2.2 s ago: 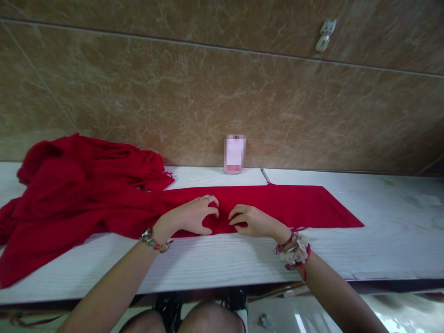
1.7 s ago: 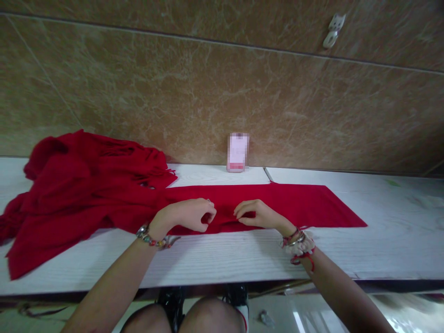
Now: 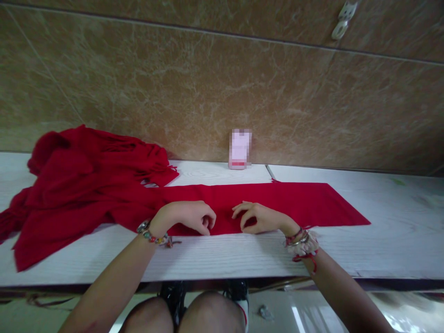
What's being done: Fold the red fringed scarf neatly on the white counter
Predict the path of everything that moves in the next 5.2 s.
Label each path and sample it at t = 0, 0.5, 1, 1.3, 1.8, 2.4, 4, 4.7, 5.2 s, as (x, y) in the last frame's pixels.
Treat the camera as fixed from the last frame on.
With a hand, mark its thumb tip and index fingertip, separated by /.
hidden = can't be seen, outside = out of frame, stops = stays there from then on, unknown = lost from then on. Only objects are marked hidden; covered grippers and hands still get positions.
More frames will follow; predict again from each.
red fringed scarf: (224, 208) (227, 208) (226, 208) (221, 207) (224, 207) (226, 206) (226, 215) (230, 216) (232, 217)
left hand: (206, 230)/(210, 230) (224, 217)/(218, 194) (223, 223)/(213, 190) (222, 220)/(212, 190) (222, 217)/(211, 190) (223, 214)/(212, 190) (210, 228)/(204, 195) (247, 207)/(238, 190) (238, 202)/(231, 189)
right hand: (242, 230)/(242, 233) (234, 220)/(233, 198) (239, 236)/(233, 196) (229, 200)/(228, 185) unknown

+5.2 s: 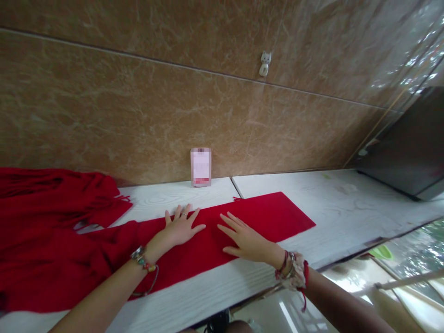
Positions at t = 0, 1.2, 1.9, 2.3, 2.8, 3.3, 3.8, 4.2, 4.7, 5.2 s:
red fringed scarf: (198, 243) (177, 244) (154, 252) (151, 252) (151, 259) (151, 257) (152, 260) (154, 257) (169, 251) (180, 239)
left hand: (203, 224)/(197, 210) (152, 268)/(160, 255) (114, 301)/(122, 293) (103, 293)/(116, 290) (90, 317)/(125, 299) (128, 257)/(133, 231) (153, 247)/(155, 223) (163, 229)/(166, 218) (174, 220)/(178, 218) (189, 204)/(192, 198)
right hand: (224, 251)/(217, 226) (192, 274)/(183, 271) (175, 271)/(168, 277) (181, 265)/(166, 271) (184, 276)/(166, 288) (182, 291)/(167, 295) (183, 288)/(167, 288) (175, 276)/(172, 277) (173, 278)/(176, 282) (196, 267)/(188, 263)

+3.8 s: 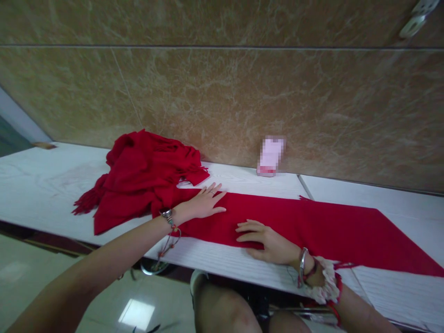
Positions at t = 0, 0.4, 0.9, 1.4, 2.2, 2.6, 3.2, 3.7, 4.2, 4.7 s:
red fringed scarf: (223, 219) (225, 218) (235, 219) (249, 212) (260, 211) (312, 202) (280, 214) (276, 227) (300, 227) (293, 230)
left hand: (223, 210)/(225, 193) (231, 200)/(233, 193) (239, 196)/(242, 196) (259, 186)/(260, 182) (276, 183)/(274, 180) (346, 160)/(346, 158) (373, 233)/(370, 216) (327, 207)/(323, 195) (344, 182)/(345, 182) (335, 209)/(337, 199)
right hand: (247, 251)/(234, 244) (243, 238)/(239, 238) (241, 240)/(242, 244) (267, 239)/(259, 233) (290, 237)/(277, 224) (430, 224)/(393, 205) (432, 271)/(398, 248) (382, 259)/(354, 234) (415, 253)/(381, 235) (387, 264)/(364, 240)

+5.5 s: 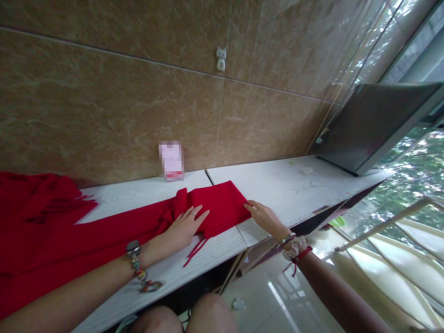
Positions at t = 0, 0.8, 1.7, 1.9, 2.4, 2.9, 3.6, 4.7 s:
red fringed scarf: (173, 213) (170, 214) (172, 219) (171, 216) (166, 220) (168, 220) (167, 222) (157, 221)
left hand: (187, 229)/(206, 213) (188, 236)/(209, 228) (182, 253)/(209, 243) (201, 239)/(209, 239) (218, 210)/(215, 198) (217, 209)/(212, 197) (215, 209)/(212, 197) (207, 216)/(208, 206)
right hand: (252, 210)/(241, 207) (259, 215)/(248, 211) (260, 222)/(247, 220) (260, 222)/(246, 218) (225, 203)/(222, 193) (239, 197)/(236, 188) (225, 201)/(220, 193) (249, 190)/(246, 184)

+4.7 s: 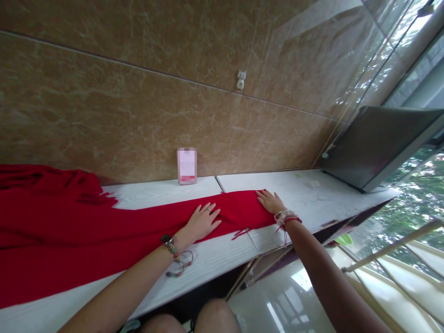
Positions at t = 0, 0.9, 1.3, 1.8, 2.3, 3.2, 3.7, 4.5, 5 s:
left hand: (219, 221)/(220, 211) (217, 226)/(222, 224) (211, 224)/(221, 220) (204, 221)/(208, 221) (202, 221)/(209, 222) (200, 222)/(211, 221) (194, 223)/(212, 223) (211, 249)/(215, 232) (207, 229)/(211, 231)
right hand: (259, 199)/(255, 192) (258, 223)/(244, 220) (254, 222)/(246, 220) (246, 224)/(242, 225) (254, 223)/(247, 222) (261, 221)/(256, 223) (261, 219)/(258, 222) (231, 221)/(226, 218) (229, 236)/(224, 231)

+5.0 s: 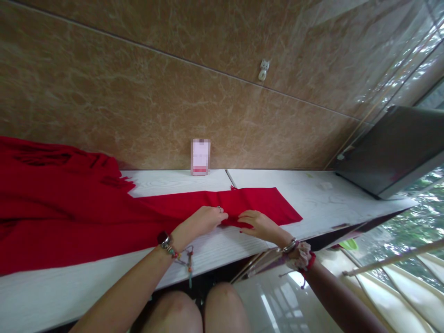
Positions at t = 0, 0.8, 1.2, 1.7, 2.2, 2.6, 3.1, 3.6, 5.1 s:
red fringed scarf: (180, 208) (180, 207) (180, 210) (182, 211) (176, 212) (174, 214) (169, 213) (177, 218) (155, 213)
left hand: (219, 219)/(222, 222) (220, 238)/(230, 234) (227, 248)/(233, 229) (229, 253)/(235, 230) (219, 221)/(215, 204) (220, 227)/(212, 206) (210, 212)/(201, 199) (199, 221)/(196, 204) (117, 219)/(134, 218)
right hand: (240, 228)/(235, 223) (246, 222)/(238, 224) (222, 193)/(219, 194) (221, 191)/(219, 191) (221, 192)/(218, 190) (218, 198)/(212, 192) (219, 205)/(214, 197) (221, 204)/(217, 196) (185, 220)/(168, 220)

